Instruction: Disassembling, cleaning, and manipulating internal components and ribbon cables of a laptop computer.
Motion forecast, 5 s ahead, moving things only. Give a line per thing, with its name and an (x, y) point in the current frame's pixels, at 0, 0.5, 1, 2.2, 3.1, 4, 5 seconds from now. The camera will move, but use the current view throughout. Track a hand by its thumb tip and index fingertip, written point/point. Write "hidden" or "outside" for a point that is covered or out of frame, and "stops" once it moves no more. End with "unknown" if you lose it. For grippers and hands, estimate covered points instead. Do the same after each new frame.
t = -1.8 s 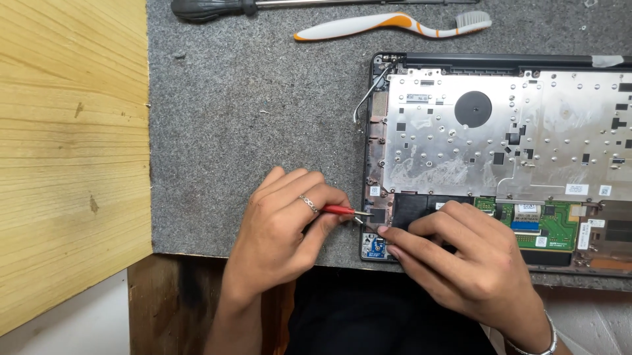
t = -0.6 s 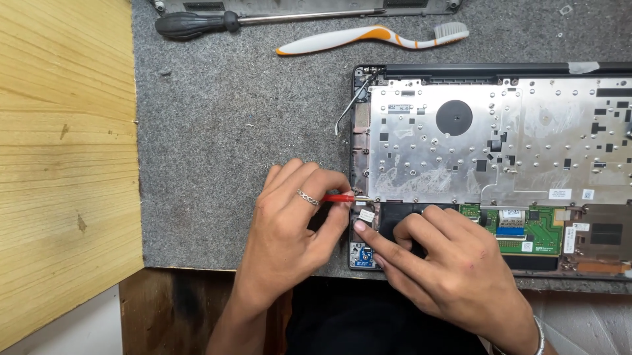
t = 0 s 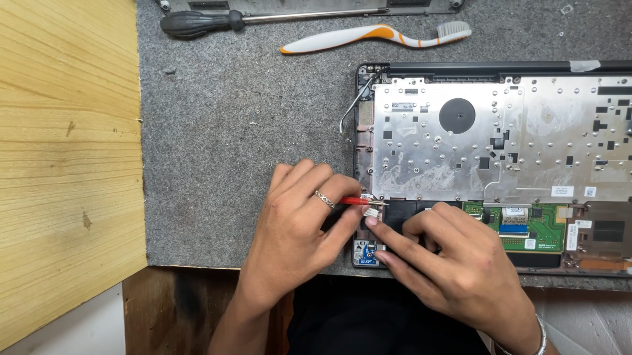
small red screwdriver: (352, 201) (350, 196) (347, 199) (350, 193) (336, 186) (327, 217) (312, 239)
left hand: (362, 203)/(352, 201) (371, 201)/(356, 200) (355, 198)/(351, 198) (369, 195)/(347, 200) (371, 190)/(341, 194) (340, 219)/(351, 207) (326, 244)/(335, 229)
right hand: (378, 251)/(369, 222) (379, 254)/(376, 222) (379, 253)/(374, 220) (378, 250)/(380, 203) (379, 244)/(379, 203) (394, 235)/(390, 202) (390, 229)/(381, 204)

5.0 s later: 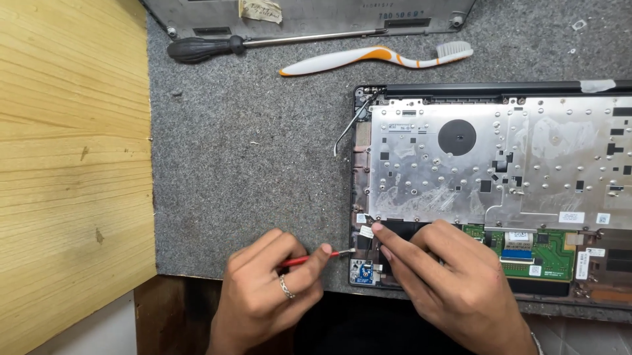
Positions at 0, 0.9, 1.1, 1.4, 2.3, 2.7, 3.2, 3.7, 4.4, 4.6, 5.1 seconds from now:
small red screwdriver: (308, 258) (318, 266) (318, 264) (322, 267) (334, 238) (344, 232) (342, 232) (343, 231) (327, 239) (329, 238) (338, 240)
left hand: (322, 263)/(330, 249) (342, 262)/(336, 267) (337, 260)/(337, 264) (344, 262)/(332, 274) (330, 242)/(335, 232) (335, 235)/(342, 226) (333, 234)/(339, 228) (333, 231)/(341, 225) (316, 239)/(327, 235) (315, 238)/(328, 233) (325, 240)/(337, 236)
right hand: (387, 251)/(377, 226) (375, 252)/(378, 229) (374, 253)/(379, 230) (373, 252)/(380, 231) (479, 303)/(474, 277) (533, 321)/(541, 246) (525, 308)/(521, 241) (524, 306)/(516, 240) (607, 315)/(615, 248) (519, 335)/(529, 265) (617, 330)/(584, 248)

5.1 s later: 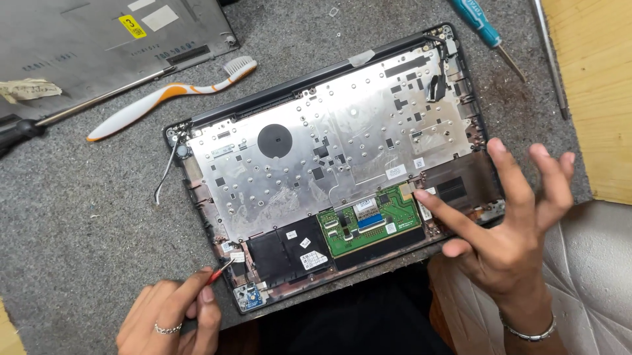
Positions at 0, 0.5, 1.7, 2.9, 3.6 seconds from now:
small red screwdriver: (214, 276) (215, 276) (202, 283) (182, 303) (206, 297)
white and orange toothbrush: (173, 91) (173, 91) (173, 91) (322, 217) (461, 238)
left hand: (199, 282)/(211, 273) (199, 283)/(212, 272) (190, 296)/(200, 278) (168, 316)/(182, 293) (190, 303)/(208, 289)
right hand: (444, 259)/(419, 194) (398, 296)/(390, 227) (397, 290)/(395, 239) (368, 276)/(324, 256) (477, 260)/(481, 253)

